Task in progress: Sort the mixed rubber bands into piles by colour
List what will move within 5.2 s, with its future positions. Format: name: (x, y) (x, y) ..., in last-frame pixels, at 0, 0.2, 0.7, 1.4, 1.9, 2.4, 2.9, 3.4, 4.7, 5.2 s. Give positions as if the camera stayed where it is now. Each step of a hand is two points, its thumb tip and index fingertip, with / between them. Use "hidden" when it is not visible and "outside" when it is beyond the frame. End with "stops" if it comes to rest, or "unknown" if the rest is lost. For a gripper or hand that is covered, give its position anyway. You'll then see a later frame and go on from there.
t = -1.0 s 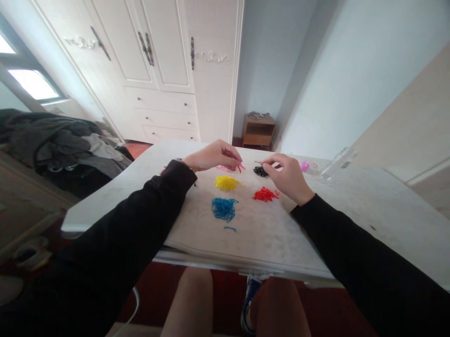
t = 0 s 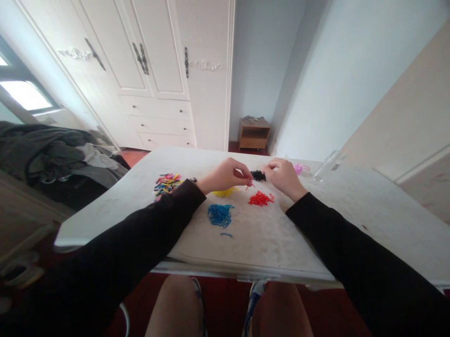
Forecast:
pink rubber band: (252, 184) (257, 188) (252, 177) (248, 172) (249, 169) (247, 171) (248, 173) (230, 166) hidden hidden
left hand: (253, 184)/(252, 182) (255, 189)/(256, 188) (253, 179)/(252, 178) (251, 176)/(246, 167) (243, 181)/(242, 175) (241, 179)/(239, 176) (250, 176)/(247, 175) (228, 166)/(229, 167) unknown
right hand: (263, 166)/(263, 175) (263, 165)/(264, 174) (257, 166)/(257, 173) (250, 172)/(249, 174) (253, 170)/(251, 172) (249, 172)/(249, 175) (245, 176)/(246, 176) (248, 175)/(249, 171) (250, 177)/(248, 178) (251, 178)/(248, 180)

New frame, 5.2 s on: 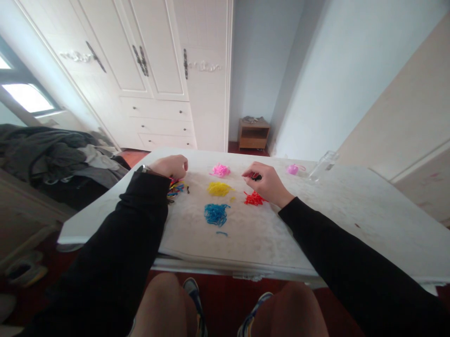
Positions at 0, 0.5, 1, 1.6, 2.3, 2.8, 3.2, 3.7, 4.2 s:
blue rubber band: hidden hidden (197, 167) (234, 170) (239, 171) (240, 172) (241, 169) (234, 157) (234, 157)
red rubber band: hidden hidden (193, 167) (232, 173) (236, 178) (234, 178) (233, 178) (229, 166) (228, 166)
yellow rubber band: hidden hidden hidden (235, 163) hidden hidden (239, 172) (233, 198) (226, 191)
left hand: (178, 176)/(185, 173) (179, 170)/(189, 166) (200, 165)/(202, 159) (236, 169)/(233, 162) (243, 172)/(240, 169) (243, 173)/(238, 171) (242, 174)/(237, 170) (234, 159)/(226, 158) (234, 160)/(226, 158)
right hand: (246, 179)/(243, 181) (246, 179)/(243, 181) (246, 179)/(242, 181) (233, 182)/(233, 171) (240, 174)/(238, 175) (241, 173)/(239, 174) (239, 173)/(241, 169) (237, 197)/(239, 202) (233, 200)/(225, 197)

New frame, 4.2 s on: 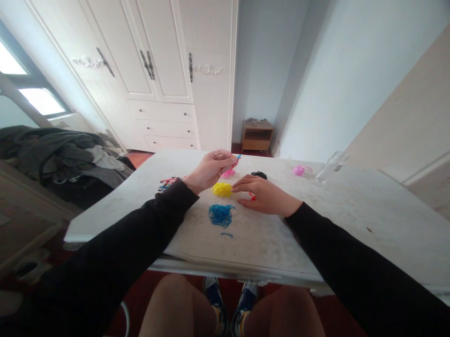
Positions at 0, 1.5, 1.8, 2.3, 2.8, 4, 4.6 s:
blue rubber band: (239, 157) (244, 166) (244, 166) (244, 166) (244, 167) (250, 169) (246, 165)
red rubber band: (233, 167) (234, 176) (235, 177) (234, 177) (234, 178) (241, 180) (266, 192)
left hand: (239, 160)/(231, 159) (244, 169)/(235, 165) (244, 169)/(236, 166) (245, 169)/(236, 166) (245, 169)/(236, 167) (251, 173)/(242, 170) (246, 169)/(237, 165)
right hand: (238, 201)/(230, 198) (274, 190)/(277, 195) (257, 187)/(253, 189) (256, 201)/(254, 205) (260, 194)/(260, 196) (239, 183)/(240, 188) (269, 191)/(275, 194)

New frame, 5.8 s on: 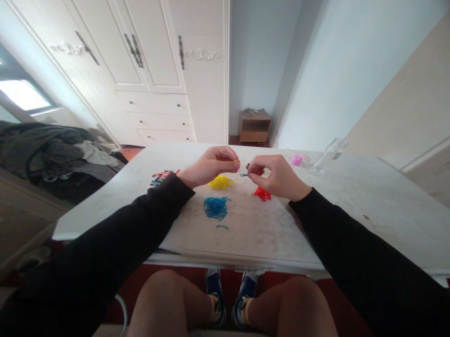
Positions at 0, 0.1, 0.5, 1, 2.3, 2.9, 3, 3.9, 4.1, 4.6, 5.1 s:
blue rubber band: (244, 175) (243, 179) (223, 208) hidden hidden hidden hidden hidden hidden hidden hidden
pink rubber band: (238, 168) (237, 168) (238, 167) (239, 165) (240, 166) (235, 166) (228, 160) (220, 157) hidden hidden hidden
yellow rubber band: hidden hidden hidden (242, 166) (245, 164) (243, 163) (244, 165) (238, 173) (235, 178) (238, 174) (239, 172)
left hand: (243, 168)/(235, 163) (243, 166)/(234, 162) (243, 167)/(234, 162) (243, 168)/(235, 164) (245, 171)/(241, 167) (240, 163)/(235, 161) (233, 159)/(229, 157) (219, 153)/(219, 159) (220, 154)/(219, 160) (233, 164)/(232, 166) (238, 175)/(236, 176)
right hand: (252, 175)/(251, 179) (250, 179)/(250, 183) (226, 211)/(227, 214) (240, 172)/(244, 172) (248, 165)/(249, 170) (247, 165)/(244, 169) (248, 165)/(246, 168) (242, 174)/(240, 177) (240, 177)/(238, 180) (241, 173)/(238, 177) (240, 173)/(238, 175)

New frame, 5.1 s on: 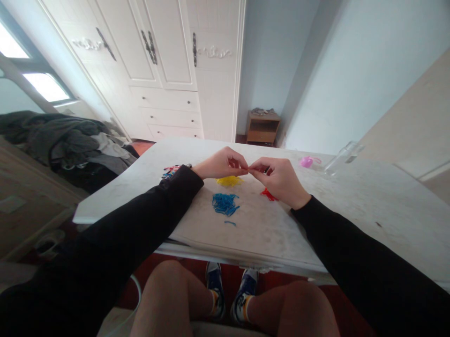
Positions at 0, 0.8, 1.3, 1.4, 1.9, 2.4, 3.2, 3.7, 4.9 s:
left hand: (248, 173)/(245, 174) (238, 171)/(240, 174) (239, 171)/(240, 174) (239, 171)/(240, 174) (239, 171)/(240, 173) (239, 171)/(240, 173) (204, 154)/(202, 159) (189, 163)/(185, 165) (188, 165)/(187, 167)
right hand: (250, 171)/(247, 173) (274, 154)/(273, 173) (293, 152)/(283, 174) (293, 155)/(282, 176) (329, 169)/(295, 188) (287, 173)/(286, 186) (271, 168)/(276, 188) (308, 134)/(282, 180) (297, 138)/(273, 180)

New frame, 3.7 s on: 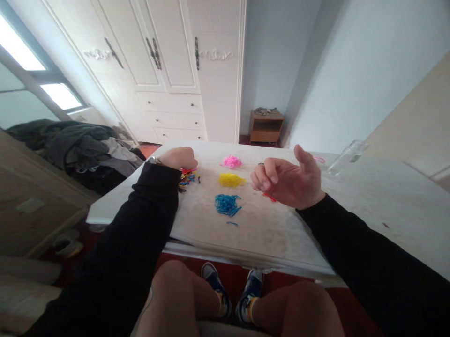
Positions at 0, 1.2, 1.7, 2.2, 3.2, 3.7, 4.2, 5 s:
small bunch of red and pink rubber bands: hidden hidden hidden hidden (204, 160) (237, 157) (240, 163) (242, 169)
right hand: (306, 135)/(282, 182) (295, 140)/(273, 181) (296, 141)/(269, 185) (293, 140)/(268, 186) (278, 155)/(264, 187) (251, 170)/(251, 167) (245, 179)/(240, 168) (247, 173)/(242, 172)

